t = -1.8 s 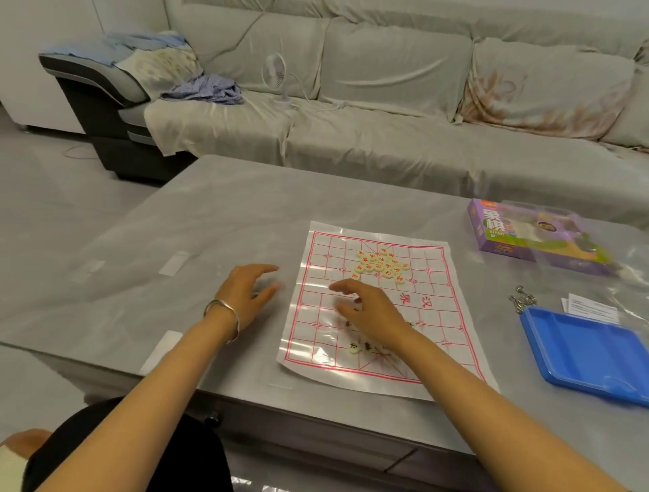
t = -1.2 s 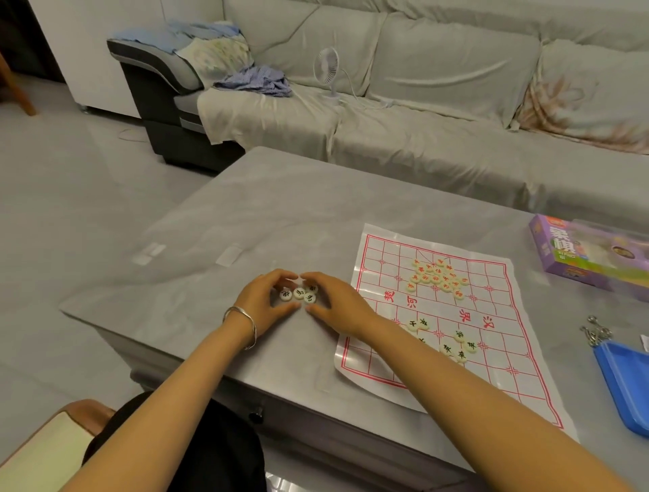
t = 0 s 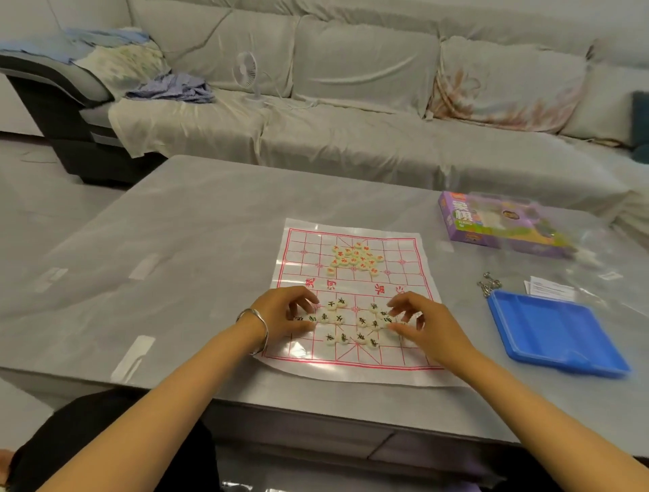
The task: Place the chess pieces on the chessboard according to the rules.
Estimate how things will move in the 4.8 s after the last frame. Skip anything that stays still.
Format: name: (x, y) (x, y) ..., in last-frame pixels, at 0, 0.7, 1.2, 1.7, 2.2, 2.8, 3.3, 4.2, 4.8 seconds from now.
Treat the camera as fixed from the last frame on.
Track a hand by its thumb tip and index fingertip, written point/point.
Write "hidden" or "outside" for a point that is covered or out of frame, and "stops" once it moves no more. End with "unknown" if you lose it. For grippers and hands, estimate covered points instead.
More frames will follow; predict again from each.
round chess piece, black soldier: hidden (385, 314) (405, 310) (431, 312) (440, 314) stops
round chess piece, black soldier: hidden (376, 322) (376, 322) (376, 322) (376, 322) (384, 322) (402, 308) hidden hidden
round chess piece, black soldier: hidden hidden hidden hidden hidden hidden hidden (377, 327) (370, 307)
left hand: (315, 322)/(319, 301) (364, 351)/(356, 288) (379, 347)/(374, 291) (380, 348)/(376, 292) (379, 348)/(376, 292) (386, 329)/(378, 312) (374, 322)/(372, 307) (353, 325)/(352, 291) (354, 317)/(360, 307)
right hand: (386, 324)/(386, 305) (405, 317)/(396, 304) (413, 328)/(404, 304) (421, 311)/(426, 306) (435, 314)/(436, 306) (381, 324)/(384, 314) (399, 309)/(399, 299) (374, 328)/(370, 318) (366, 304)/(364, 295)

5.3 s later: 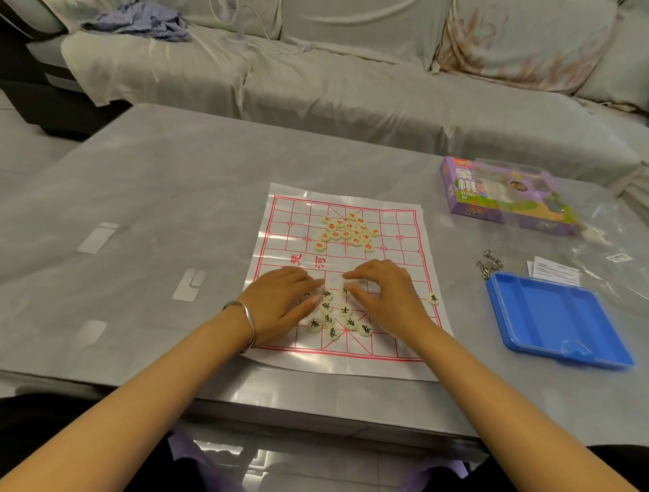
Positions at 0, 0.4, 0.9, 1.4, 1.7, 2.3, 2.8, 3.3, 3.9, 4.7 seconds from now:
round chess piece, black soldier: (327, 294) (315, 291) (301, 287) (302, 284) (303, 285) (305, 286) hidden hidden (304, 287) (304, 287)
round chess piece, black soldier: (367, 282) (367, 282) (367, 282) (367, 282) (367, 282) (367, 282) (367, 282) (347, 299) (264, 274) (257, 279)
left hand: (327, 298)/(327, 280) (291, 286)/(301, 276) (285, 291)/(291, 269) (308, 289)/(306, 273) (308, 291)/(306, 272) (304, 282)/(302, 266) (323, 331)/(331, 307) (339, 297)/(341, 280) (266, 273)/(265, 264) (263, 279)/(259, 267)
right hand: (345, 279)/(341, 271) (327, 290)/(316, 276) (327, 269)/(307, 268) (371, 286)/(352, 281) (360, 305)/(341, 286) (364, 297)/(347, 279) (358, 332)/(360, 313) (344, 303)/(344, 285) (356, 273)/(350, 259) (321, 269)/(316, 260)

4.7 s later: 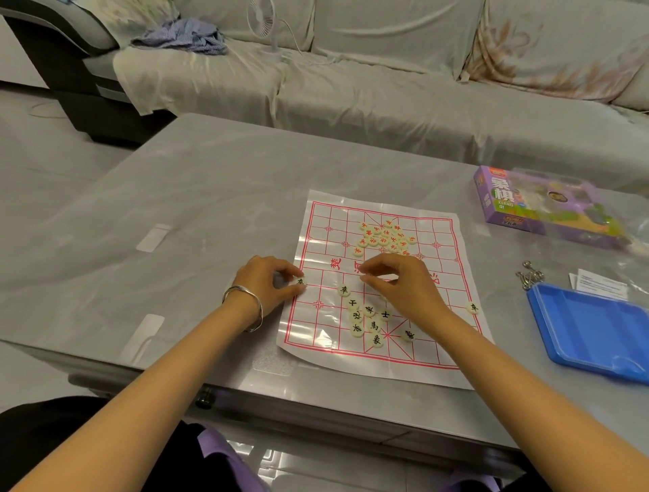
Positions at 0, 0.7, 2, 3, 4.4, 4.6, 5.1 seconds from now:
round chess piece, black general: (409, 335) (409, 332) (388, 360) stops
round chess piece, black cannon: (435, 327) (435, 327) (435, 327) (452, 328) hidden hidden hidden
left hand: (305, 281)/(300, 270) (355, 306)/(357, 285) (356, 326)/(357, 312) (384, 328)/(378, 314) (354, 323)/(361, 298) (361, 330)/(366, 307) (354, 328)/(362, 309)
right hand: (362, 273)/(357, 265) (412, 328)/(415, 309) (390, 362)/(389, 350) (447, 328)/(445, 313) (420, 329)/(413, 316) stops

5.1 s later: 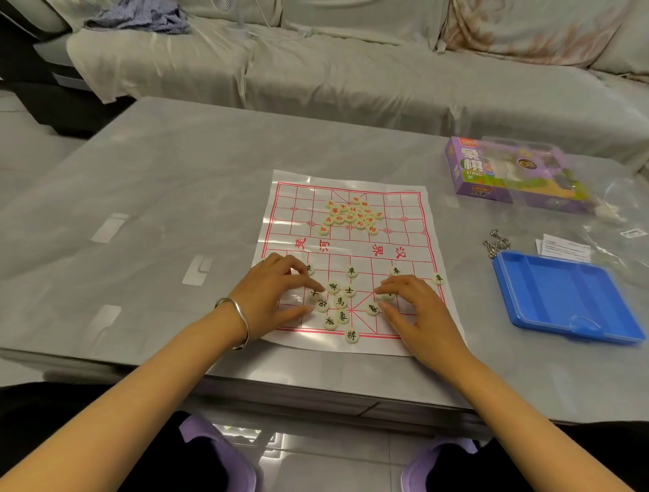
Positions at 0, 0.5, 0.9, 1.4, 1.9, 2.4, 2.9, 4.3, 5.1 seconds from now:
round chess piece, black cannon: (321, 304) (301, 307) (295, 303) (280, 294) (287, 293) (281, 285) (280, 282) hidden hidden
round chess piece, black chariot: (331, 323) (331, 323) (331, 323) (331, 323) (331, 323) (331, 323) (331, 323) hidden (316, 311)
left hand: (315, 305)/(325, 286) (287, 327)/(297, 313) (299, 308)/(303, 290) (287, 298)/(289, 281) (287, 292)/(292, 268) (285, 288)/(282, 268) (283, 284)/(284, 265) (344, 316)/(342, 319) (320, 316)/(320, 304)
right hand: (379, 302)/(372, 292) (375, 302)/(368, 293) (357, 323)/(339, 293) (358, 321)/(345, 289) (356, 323)/(346, 291) (356, 323)/(347, 292) (360, 320)/(351, 287) (360, 339)/(347, 332) (377, 319)/(370, 304)

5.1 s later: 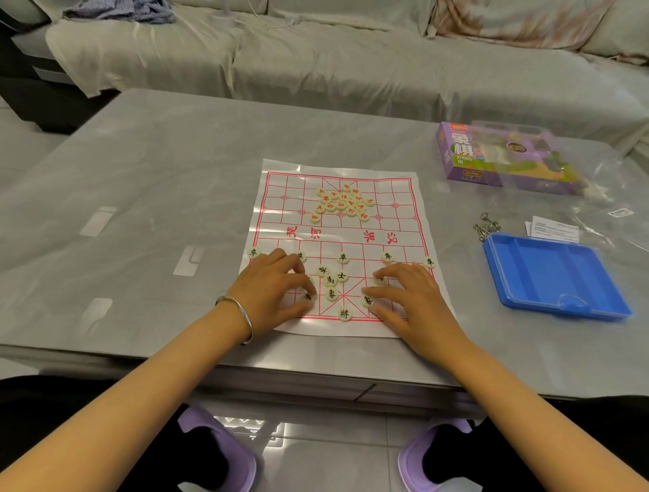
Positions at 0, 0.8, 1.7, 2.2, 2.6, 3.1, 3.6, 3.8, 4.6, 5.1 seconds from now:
round chess piece, black elephant: (333, 294) (320, 313) stops
round chess piece, black elephant: (368, 300) (369, 314) stops
round chess piece, black horse: (330, 281) (330, 281) (330, 281) (330, 281) (330, 281) (330, 281) (340, 292) (339, 292) (400, 309) (397, 320)
round chess piece, black horse: (378, 278) (378, 278) (378, 278) (378, 278) (378, 278) hidden hidden hidden (381, 278) (355, 268)
left hand: (312, 302)/(312, 290) (317, 318)/(318, 293) (347, 316)/(347, 299) (329, 319)/(324, 294) (324, 316)/(322, 296) (305, 285)/(303, 261) (305, 291)/(310, 270) (317, 273)/(322, 257) (383, 273)/(392, 255) (362, 270)/(365, 255)
right hand: (369, 304)/(362, 289) (366, 321)/(364, 302) (366, 320)/(364, 306) (368, 321)/(365, 305) (366, 321)/(365, 306) (344, 290)/(332, 265) (361, 302)/(338, 287) (348, 289)/(330, 280) (394, 308)/(385, 296) (390, 324)/(384, 307)

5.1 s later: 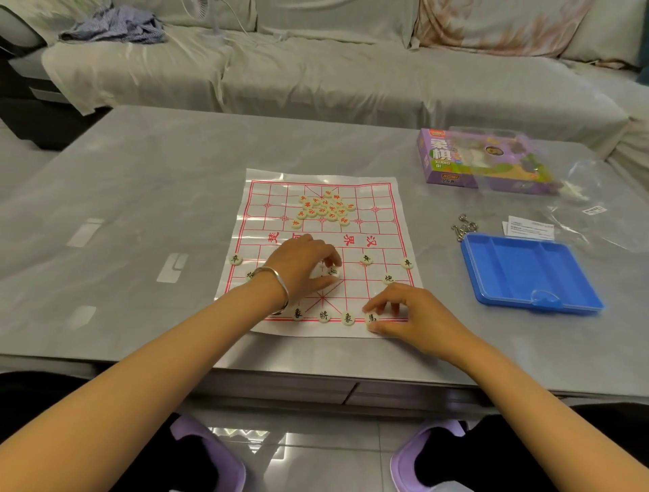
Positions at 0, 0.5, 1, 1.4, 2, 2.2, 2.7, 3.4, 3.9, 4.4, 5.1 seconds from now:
round chess piece, black horse: (333, 270) (262, 308) (273, 316) (274, 312) (274, 314) (274, 314) (274, 314) (274, 314) (274, 314) (274, 314) hidden
round chess piece, black advisor: (268, 278) (268, 278) (268, 278) (268, 278) (268, 278) (268, 278) (268, 278) (268, 278) (248, 269) (231, 315) hidden
round chess piece, black advisor: (320, 279) (320, 279) (320, 279) (320, 279) (320, 279) (320, 279) (320, 279) (321, 277) (308, 276) (288, 283) (377, 292)
left hand: (339, 272)/(343, 257) (278, 311)/(266, 297) (278, 322)/(279, 304) (290, 316)/(290, 291) (305, 320)/(305, 302) (308, 324)/(308, 300) (334, 320)/(329, 298) (266, 271)/(267, 254) (262, 272)/(261, 255) (249, 319)/(250, 302) (334, 312)/(335, 283)
right hand: (367, 323)/(361, 307) (353, 310)/(349, 294) (355, 308)/(350, 293) (360, 319)/(356, 303) (370, 324)/(368, 308) (369, 326)/(366, 308) (346, 323)/(345, 307) (316, 282)/(317, 266) (303, 279)/(305, 266) (283, 286)/(283, 272) (375, 297)/(369, 279)

